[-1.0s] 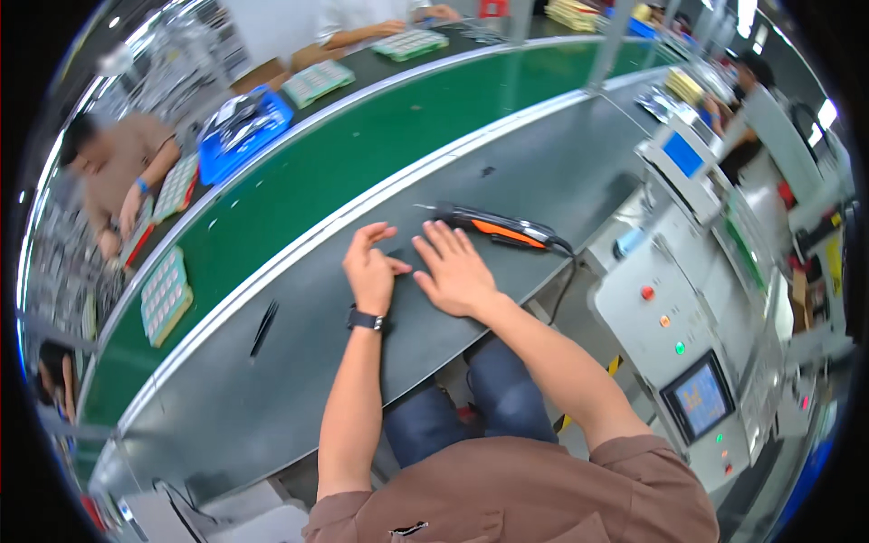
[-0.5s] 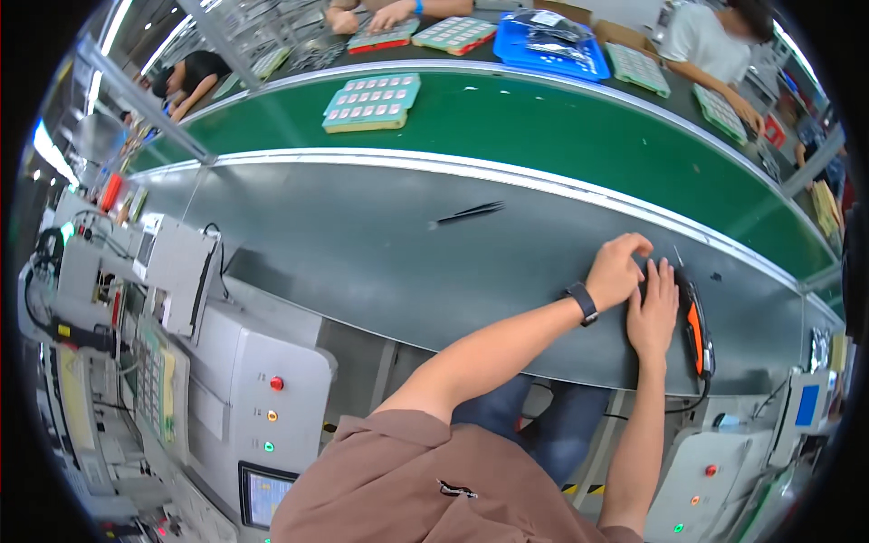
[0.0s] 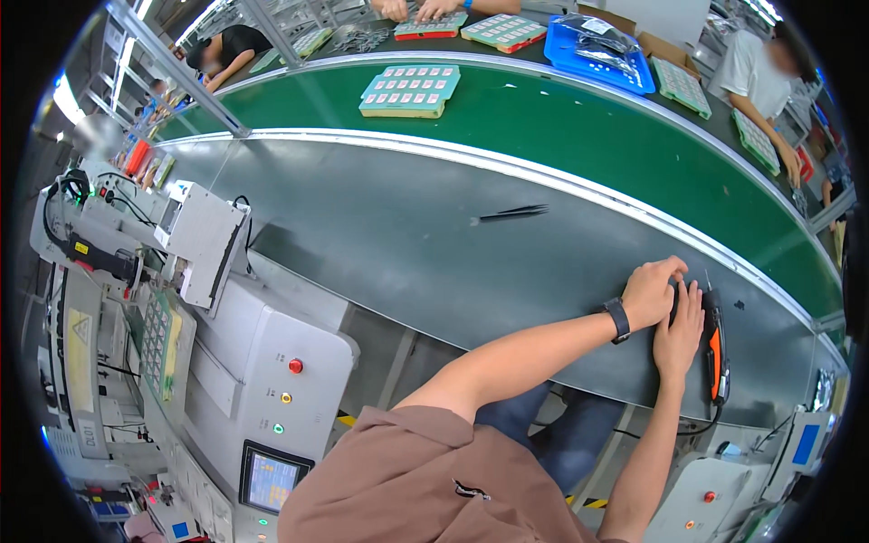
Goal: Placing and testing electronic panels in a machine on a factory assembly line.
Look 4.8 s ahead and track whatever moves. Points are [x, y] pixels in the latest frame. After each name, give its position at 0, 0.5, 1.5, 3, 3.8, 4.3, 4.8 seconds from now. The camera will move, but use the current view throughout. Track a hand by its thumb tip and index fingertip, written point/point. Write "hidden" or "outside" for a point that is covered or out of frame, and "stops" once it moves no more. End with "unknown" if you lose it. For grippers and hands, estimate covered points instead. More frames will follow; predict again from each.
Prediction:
left hand: [664, 283]/[680, 269] [665, 280]/[680, 267] [656, 280]/[669, 261] [645, 263]/[663, 249] [647, 263]/[663, 251] unknown

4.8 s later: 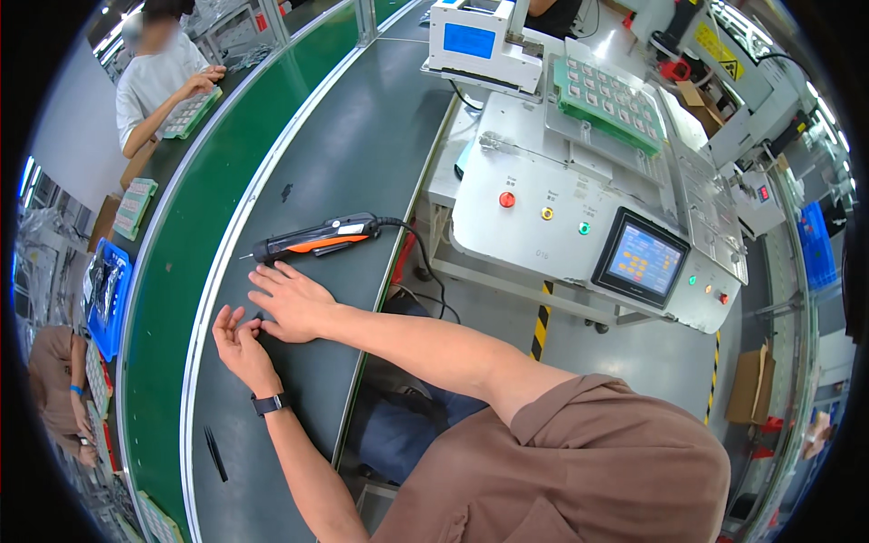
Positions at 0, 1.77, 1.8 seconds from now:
green panel tray with small circuit boards: [610, 106] [534, 169] [514, 182]
left hand: [242, 327]/[227, 305] [456, 201]/[446, 166] [437, 229]/[424, 188]
right hand: [265, 326]/[254, 294] [643, 164]/[632, 145] [632, 172]/[619, 151]

